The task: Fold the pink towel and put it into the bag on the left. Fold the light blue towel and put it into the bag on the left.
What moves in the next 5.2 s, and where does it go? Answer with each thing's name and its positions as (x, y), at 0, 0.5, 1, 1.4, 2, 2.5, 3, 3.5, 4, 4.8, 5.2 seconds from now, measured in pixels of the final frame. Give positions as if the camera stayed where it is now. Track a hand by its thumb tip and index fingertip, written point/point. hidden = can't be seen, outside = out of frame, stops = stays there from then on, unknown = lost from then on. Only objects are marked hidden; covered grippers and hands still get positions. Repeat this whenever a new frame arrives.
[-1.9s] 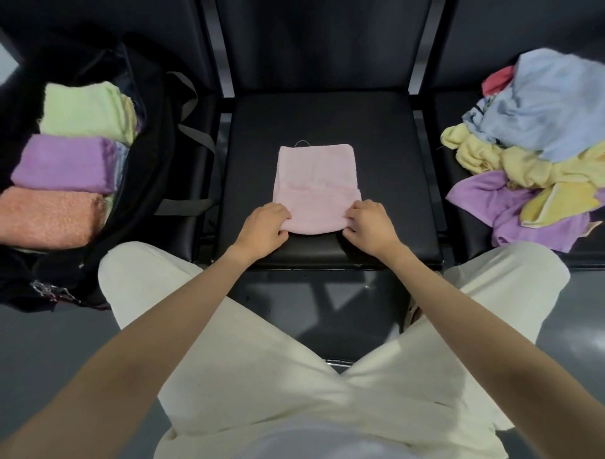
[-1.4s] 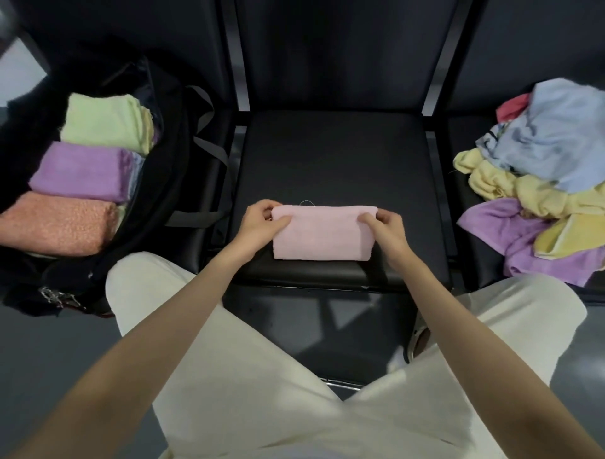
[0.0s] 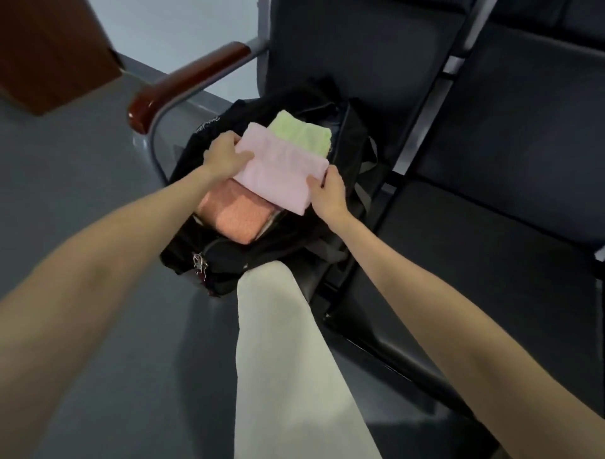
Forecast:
pink towel: (280, 167) (269, 167) (255, 161) stops
light blue towel: outside outside outside outside outside outside outside (530, 337) (521, 310) (423, 304) (422, 314)
left hand: (252, 152)/(240, 146) (244, 154)/(230, 143) (365, 189)/(365, 166) (527, 316)/(536, 289) outside outside outside (604, 359)/(575, 364) outside (483, 217)/(492, 212) (447, 240)/(459, 237)
right hand: (313, 177)/(317, 176) (294, 177)/(304, 176) (420, 257)/(441, 233) outside outside outside outside outside outside (593, 348)/(583, 353) (494, 386)/(486, 369)

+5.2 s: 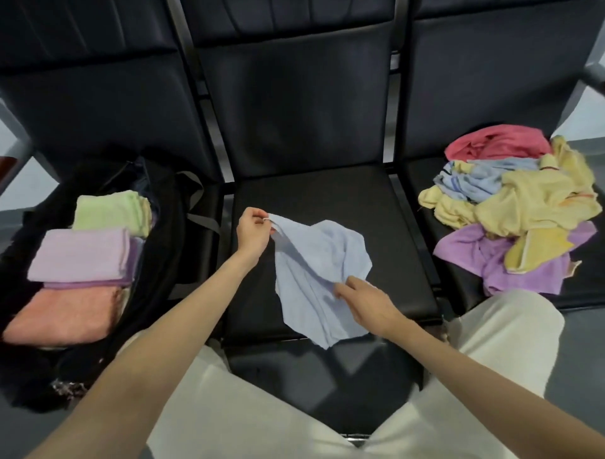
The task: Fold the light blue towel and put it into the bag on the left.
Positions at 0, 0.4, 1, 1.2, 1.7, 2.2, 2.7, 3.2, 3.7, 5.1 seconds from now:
light blue towel: (320, 276) (321, 277) (320, 281) (324, 281) (322, 273) (312, 246) (298, 232) (287, 212) (304, 174) (308, 242)
left hand: (263, 223)/(266, 217) (263, 244)/(265, 239) (245, 231)/(248, 230) (251, 260)/(255, 255) (239, 227)/(241, 217) (248, 167)/(255, 156) (158, 149)/(169, 146) (112, 122)/(117, 122) (179, 95)/(194, 95) (342, 298)/(337, 283)
right hand: (350, 301)/(340, 294) (318, 312)/(333, 312) (363, 274)/(369, 278) (385, 252)/(387, 256) (398, 232)/(401, 234) (397, 238)/(401, 241) (396, 201)/(400, 207) (404, 144)/(401, 137) (401, 91)/(403, 98) (381, 284)/(380, 276)

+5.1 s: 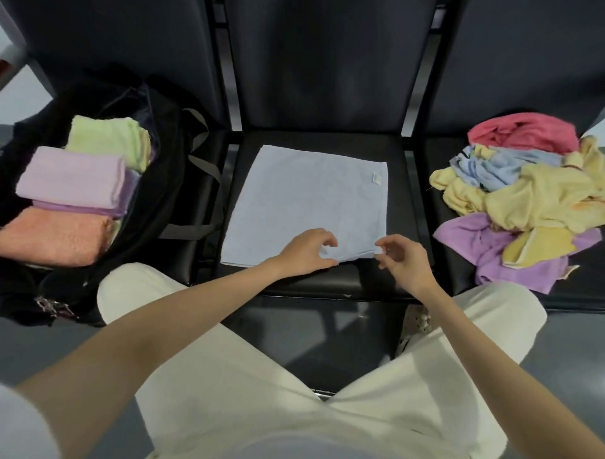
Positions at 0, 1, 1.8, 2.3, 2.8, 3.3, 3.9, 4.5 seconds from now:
light blue towel: (310, 203) (312, 194) (300, 207) (293, 209) (304, 220) (306, 241) (305, 230) (306, 225)
left hand: (335, 262)/(333, 247) (348, 244)/(345, 242) (279, 256)/(270, 250) (259, 260)/(253, 269) (272, 268)/(259, 277) (269, 275)/(268, 269) (280, 225)/(276, 229) (271, 263)/(279, 257)
right hand: (377, 255)/(377, 246) (381, 170)/(389, 170) (304, 149)/(309, 147) (301, 182)/(304, 183) (333, 273)/(345, 277) (349, 277)/(351, 274) (337, 235)/(346, 236) (341, 261)/(337, 254)

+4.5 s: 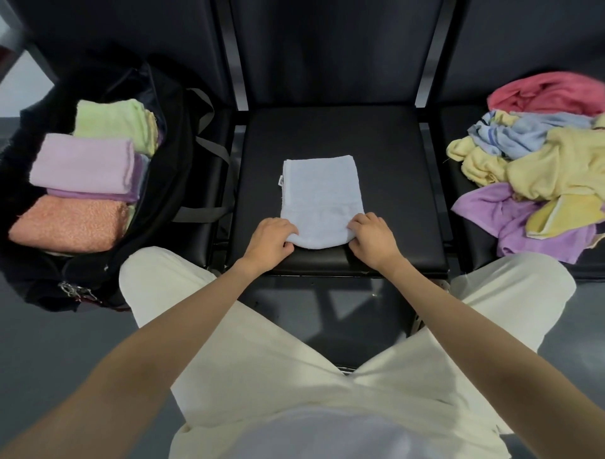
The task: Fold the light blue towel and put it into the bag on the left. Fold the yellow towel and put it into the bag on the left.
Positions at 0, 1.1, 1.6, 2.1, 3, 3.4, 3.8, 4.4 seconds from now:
light blue towel: (321, 202) (318, 232) (164, 181) (72, 214) (69, 223) stops
yellow towel with red stripes: (560, 165) (560, 165) (560, 165) (560, 165) (560, 165) (560, 165) (565, 167) (577, 166)
left hand: (286, 243)/(293, 237) (295, 235)/(281, 241) (114, 175)/(103, 172) (16, 210)/(9, 209) (275, 165)/(266, 143) (413, 182)/(415, 158) (493, 184)/(501, 167) (563, 148)/(547, 168)
right hand: (357, 238)/(352, 232) (345, 220)/(356, 226) (193, 173)/(211, 163) (103, 208)/(114, 198) (350, 193)/(361, 176) (524, 203)/(542, 199) (556, 188)/(568, 187) (594, 175)/(600, 178)

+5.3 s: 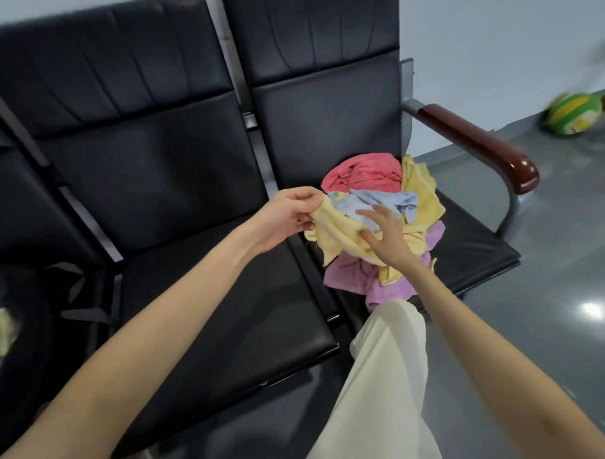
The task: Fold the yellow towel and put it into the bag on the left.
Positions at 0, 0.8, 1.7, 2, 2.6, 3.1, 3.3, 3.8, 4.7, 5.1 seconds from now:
yellow towel with red stripes: (348, 232) (314, 201) (229, 314) (229, 321) (233, 329) (220, 329) (223, 331) (221, 334) (218, 319) (203, 285)
left hand: (324, 204)/(329, 207) (241, 59)/(255, 57) (134, 375)/(139, 374) (132, 392)/(144, 389) (171, 278)/(157, 280) (186, 263)/(184, 262) (198, 278)/(200, 275) (201, 297)/(203, 292) (128, 382)/(130, 387) (12, 287)/(11, 285)
right hand: (360, 232)/(357, 219) (355, 137)/(347, 137) (247, 330)/(247, 329) (243, 302)/(245, 288) (250, 300)/(249, 288) (232, 291)/(232, 288) (215, 289)/(216, 287) (211, 293)/(208, 289) (232, 273)/(231, 269) (247, 212)/(246, 205)

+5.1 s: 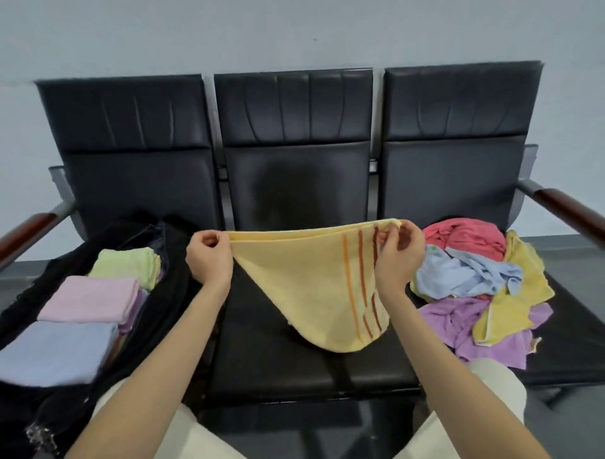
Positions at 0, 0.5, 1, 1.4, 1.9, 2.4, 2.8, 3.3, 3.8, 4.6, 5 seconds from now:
yellow towel with red stripes: (320, 282) (294, 264) (301, 249) (299, 236) (291, 309) (288, 304) (288, 304) (289, 304) (290, 306) (308, 304) (292, 306)
left hand: (220, 234)/(220, 233) (193, 188)/(197, 189) (220, 180)/(229, 180) (216, 225)/(230, 223) (218, 364)/(224, 368) (331, 349)/(331, 344) (329, 351)/(332, 349) (324, 353)/(326, 354) (328, 356)/(328, 353) (335, 350)/(334, 345) (279, 354)/(267, 340)
right hand: (396, 229)/(396, 223) (386, 213)/(385, 210) (374, 196)/(373, 195) (366, 234)/(367, 232) (343, 341)/(345, 339) (345, 346)/(346, 342) (339, 267)/(340, 257) (334, 266)/(338, 266) (354, 269)/(353, 269) (360, 253)/(363, 257) (314, 245)/(314, 247)

